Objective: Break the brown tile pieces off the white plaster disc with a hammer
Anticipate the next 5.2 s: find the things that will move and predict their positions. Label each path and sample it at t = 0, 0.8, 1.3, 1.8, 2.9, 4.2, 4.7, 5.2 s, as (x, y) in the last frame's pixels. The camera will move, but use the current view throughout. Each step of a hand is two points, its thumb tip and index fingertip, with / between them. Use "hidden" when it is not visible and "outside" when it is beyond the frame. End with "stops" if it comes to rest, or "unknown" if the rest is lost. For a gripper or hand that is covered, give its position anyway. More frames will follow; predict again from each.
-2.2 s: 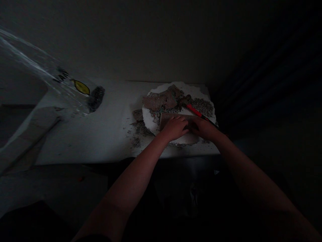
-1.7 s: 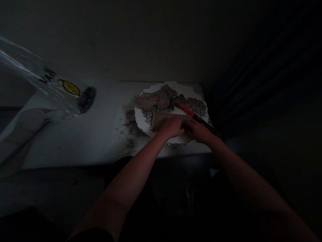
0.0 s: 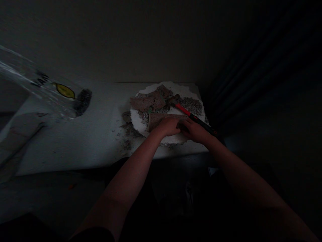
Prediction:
small tile fragment: hidden hidden hidden hidden (178, 129) (131, 130) hidden hidden
left hand: (179, 129)/(179, 126) (178, 133)/(178, 125) (178, 134)/(178, 125) (177, 134)/(178, 124) (180, 133)/(178, 125) (137, 132)/(132, 131) (165, 130)/(166, 122) (168, 133)/(168, 123)
right hand: (183, 130)/(180, 126) (183, 129)/(182, 129) (181, 129)/(180, 127) (180, 129)/(179, 127) (186, 120)/(183, 117) (184, 128)/(183, 129) stops

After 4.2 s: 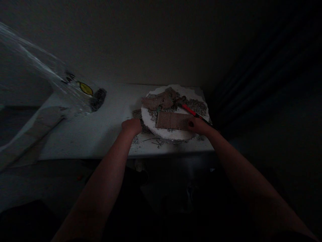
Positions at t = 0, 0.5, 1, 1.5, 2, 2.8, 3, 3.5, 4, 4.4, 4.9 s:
left hand: (145, 128)/(141, 126) (172, 126)/(173, 120) (174, 130)/(175, 121) (175, 130)/(175, 120) stops

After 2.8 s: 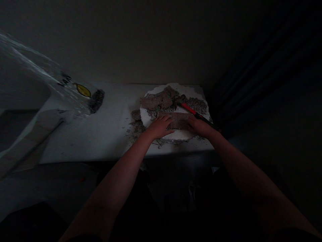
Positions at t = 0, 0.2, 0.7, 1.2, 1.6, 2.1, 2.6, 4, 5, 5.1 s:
left hand: (174, 131)/(175, 120) (173, 132)/(174, 120) (174, 131)/(174, 120) (174, 132)/(175, 120) (173, 132)/(174, 120) (173, 132)/(174, 121) (175, 131)/(175, 121) (170, 159)/(161, 159) (172, 161)/(168, 155) (173, 161)/(169, 155)
right hand: (188, 126)/(186, 125) (188, 126)/(187, 127) (188, 126)/(186, 126) (188, 126)/(187, 126) (188, 125)/(188, 125) (189, 125)/(188, 125) (192, 116)/(191, 117) (192, 127)/(192, 127) stops

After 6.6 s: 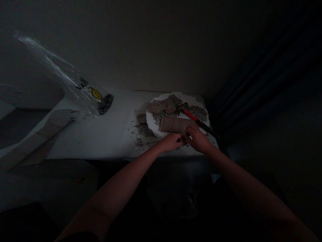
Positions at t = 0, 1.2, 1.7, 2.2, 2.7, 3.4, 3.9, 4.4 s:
small tile fragment: (184, 138) (160, 147) hidden hidden hidden hidden hidden hidden
small tile fragment: hidden hidden hidden hidden hidden (194, 129) (183, 138) (155, 143)
left hand: (187, 143)/(185, 143) (157, 154)/(159, 154) (161, 163)/(164, 158) (166, 167)/(167, 157) (166, 167)/(167, 157) (167, 167)/(168, 156) (182, 144)/(180, 141) (154, 150)/(152, 151)
right hand: (185, 135)/(186, 137) (194, 131)/(193, 131) (194, 131)/(194, 132) (194, 132)/(194, 132) (194, 131)/(194, 131) (193, 130)/(193, 131) (184, 135)/(184, 136) (188, 128)/(188, 128)

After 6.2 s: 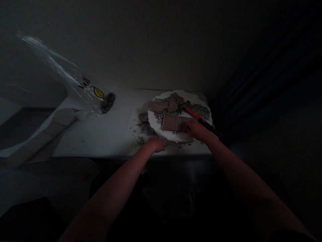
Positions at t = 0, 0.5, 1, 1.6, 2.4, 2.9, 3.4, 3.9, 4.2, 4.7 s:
right hand: (187, 128)/(186, 128) (190, 128)/(188, 127) (189, 128)/(187, 128) (189, 128)/(188, 129) (191, 123)/(191, 124) (188, 129)/(187, 129) (189, 128)/(188, 128) (187, 130)/(188, 129) stops

